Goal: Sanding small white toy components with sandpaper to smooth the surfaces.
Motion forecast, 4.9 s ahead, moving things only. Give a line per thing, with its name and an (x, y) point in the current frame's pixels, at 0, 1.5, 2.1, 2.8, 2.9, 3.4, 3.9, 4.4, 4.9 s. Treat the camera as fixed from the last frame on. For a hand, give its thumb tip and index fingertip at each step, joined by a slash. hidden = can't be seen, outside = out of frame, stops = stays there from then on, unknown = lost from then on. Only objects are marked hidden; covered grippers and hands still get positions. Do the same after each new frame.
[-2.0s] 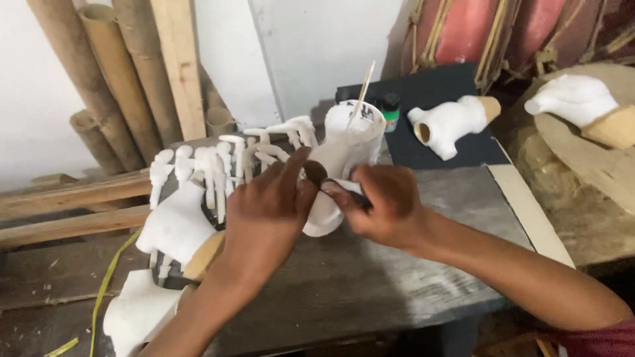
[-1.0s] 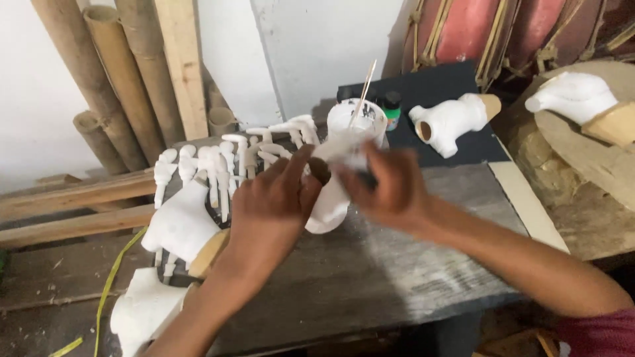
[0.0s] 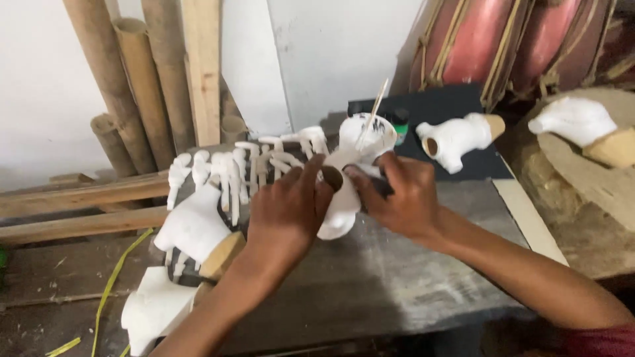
white wooden puppet torso: (338, 190) (336, 189) (336, 189) (336, 192) (336, 191) (333, 192) (333, 191) (331, 192) (322, 192)
grey sandpaper piece: (366, 173) (369, 204) (360, 197) (364, 203) (370, 184) (377, 180) (375, 185) (378, 187) (371, 207)
left hand: (319, 185)/(322, 160) (312, 188)/(317, 160) (318, 187)/(321, 160) (319, 185)/(318, 162) (322, 183)/(321, 159) (351, 211)/(320, 153) (341, 193)/(324, 154) (342, 219)/(317, 153) (326, 223)/(310, 166)
right hand: (350, 174)/(377, 175) (347, 200)/(368, 201) (342, 197)/(359, 200) (346, 200)/(368, 203) (351, 182)/(375, 188) (360, 179)/(388, 186) (357, 184)/(382, 188) (378, 191)/(386, 178) (359, 244)/(384, 227)

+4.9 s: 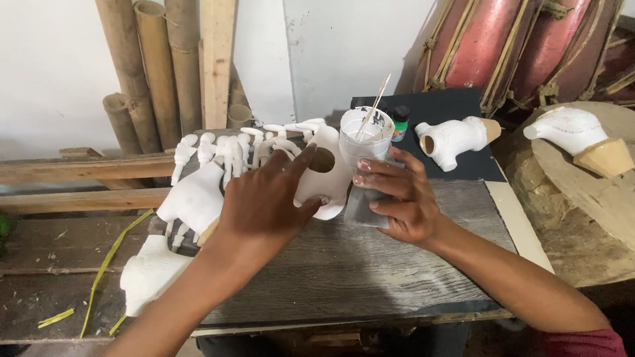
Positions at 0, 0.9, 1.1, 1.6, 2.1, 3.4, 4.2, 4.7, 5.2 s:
grey sandpaper piece: (367, 188) (376, 168) (380, 160) (382, 152) (377, 165) (358, 170) (340, 185) (336, 186) (342, 173)
left hand: (324, 202)/(313, 148) (288, 201)/(325, 163) (279, 189)/(332, 165) (288, 189)/(326, 167) (310, 212)/(320, 179) (327, 211)/(324, 142) (313, 206)/(316, 142) (294, 192)/(319, 144) (317, 199)/(321, 143)
right hand: (354, 223)/(378, 207) (368, 167)/(374, 158) (370, 166)/(370, 151) (373, 154)/(388, 155) (373, 158)/(380, 162) (370, 170)/(356, 167) (354, 182)/(334, 176) (354, 189)/(342, 196) (348, 177)/(351, 180)

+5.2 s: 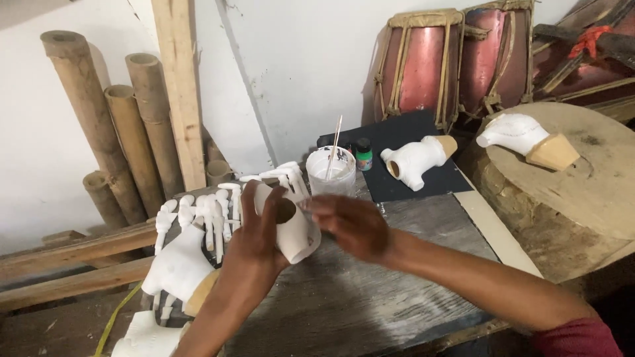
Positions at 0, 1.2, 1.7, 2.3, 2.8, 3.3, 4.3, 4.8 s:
grey sandpaper piece: (309, 214) (301, 240) (306, 217) (305, 221) (296, 228) (295, 251) (304, 219) (308, 205)
left hand: (292, 243)/(282, 192) (279, 244)/(283, 199) (284, 249)/(282, 199) (297, 238)/(284, 194) (296, 241)/(278, 196) (292, 243)/(279, 199) (294, 251)/(289, 196) (302, 244)/(281, 191)
right hand: (316, 216)/(317, 220) (318, 260)/(309, 245) (319, 241)/(311, 228) (313, 230)/(308, 234) (309, 247)/(307, 245) (310, 265)/(310, 255) (305, 261)/(312, 255) (320, 222)/(310, 207)

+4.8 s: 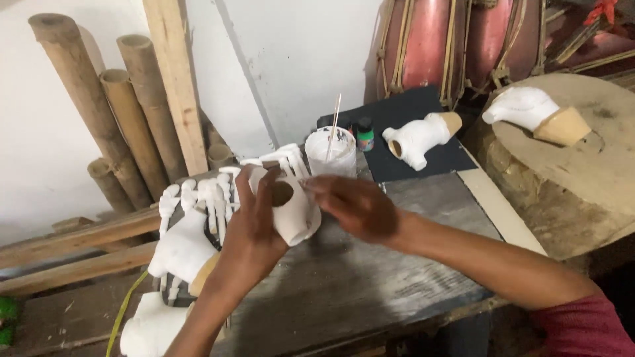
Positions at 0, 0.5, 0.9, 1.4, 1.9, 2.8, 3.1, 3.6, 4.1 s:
grey sandpaper piece: (309, 188) (305, 216) (305, 193) hidden hidden hidden (294, 236) (297, 230) (300, 225)
left hand: (303, 228)/(281, 175) (290, 217)/(283, 175) (297, 222)/(282, 174) (301, 225)/(281, 173) (302, 221)/(275, 176) (296, 232)/(280, 180) (291, 235)/(279, 183) (297, 232)/(282, 183) (298, 229)/(284, 186)
right hand: (321, 206)/(311, 191) (322, 246)/(312, 246) (322, 223)/(315, 219) (319, 257)/(311, 252) (313, 225)/(309, 222) (304, 262)/(301, 261) (303, 273)/(301, 271) (321, 247)/(311, 242) (317, 246)/(311, 237)

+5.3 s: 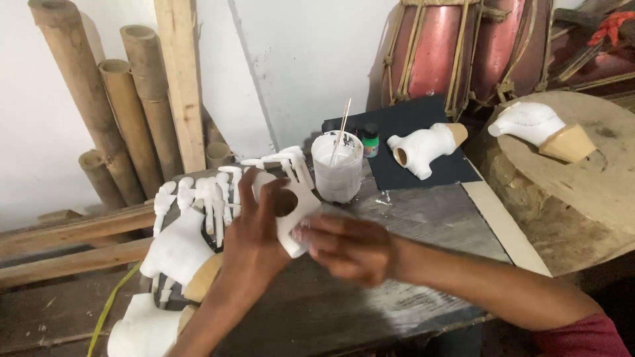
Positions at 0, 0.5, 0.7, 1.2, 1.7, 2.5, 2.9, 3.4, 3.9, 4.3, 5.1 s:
white wooden puppet torso: (289, 212) (287, 220) (286, 212) (293, 220) (300, 209) (298, 204) (297, 206) (290, 208) (299, 201) (307, 200) (308, 198)
grey sandpaper piece: (301, 233) (306, 231) (316, 210) (315, 194) (321, 187) (325, 197) (320, 198) (315, 200) (321, 194) (345, 207) (333, 221)
left hand: (303, 225)/(287, 185) (301, 231)/(287, 190) (298, 239)/(286, 198) (254, 238)/(292, 193) (300, 234)/(292, 197) (295, 227)/(283, 175) (303, 233)/(286, 171) (301, 232)/(267, 175) (320, 226)/(279, 164) (326, 229)/(297, 174) (313, 233)/(307, 167)
right hand: (325, 240)/(320, 228) (344, 243)/(319, 231) (326, 231)/(317, 222) (317, 208)/(320, 202) (327, 198)/(327, 197) (328, 204)/(328, 202) (323, 216)/(324, 209) (327, 215)/(317, 201) (338, 201)/(321, 191) (326, 211)/(335, 199) (316, 228)/(332, 213)

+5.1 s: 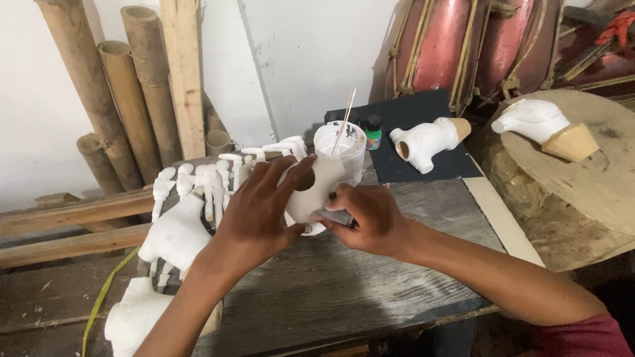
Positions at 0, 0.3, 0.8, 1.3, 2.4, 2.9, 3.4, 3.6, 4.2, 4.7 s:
grey sandpaper piece: (335, 215) (334, 220) (334, 227) (343, 226) (319, 227) (316, 229) (308, 230) (308, 230) (303, 230) (300, 231)
left hand: (315, 227)/(311, 160) (300, 230)/(312, 159) (294, 223)/(312, 159) (287, 223)/(311, 160) (285, 219)/(310, 160) (282, 214)/(309, 160) (273, 206)/(308, 159) (264, 209)/(309, 159) (269, 213)/(308, 158) (267, 207)/(306, 156)
right hand: (318, 222)/(335, 207) (314, 227)/(334, 213) (319, 223)/(336, 222) (322, 218)/(345, 218) (321, 226)/(338, 233) (317, 226)/(337, 236) (312, 225)/(320, 231) (308, 225)/(327, 239) (304, 224)/(322, 238) (302, 225)/(317, 237)

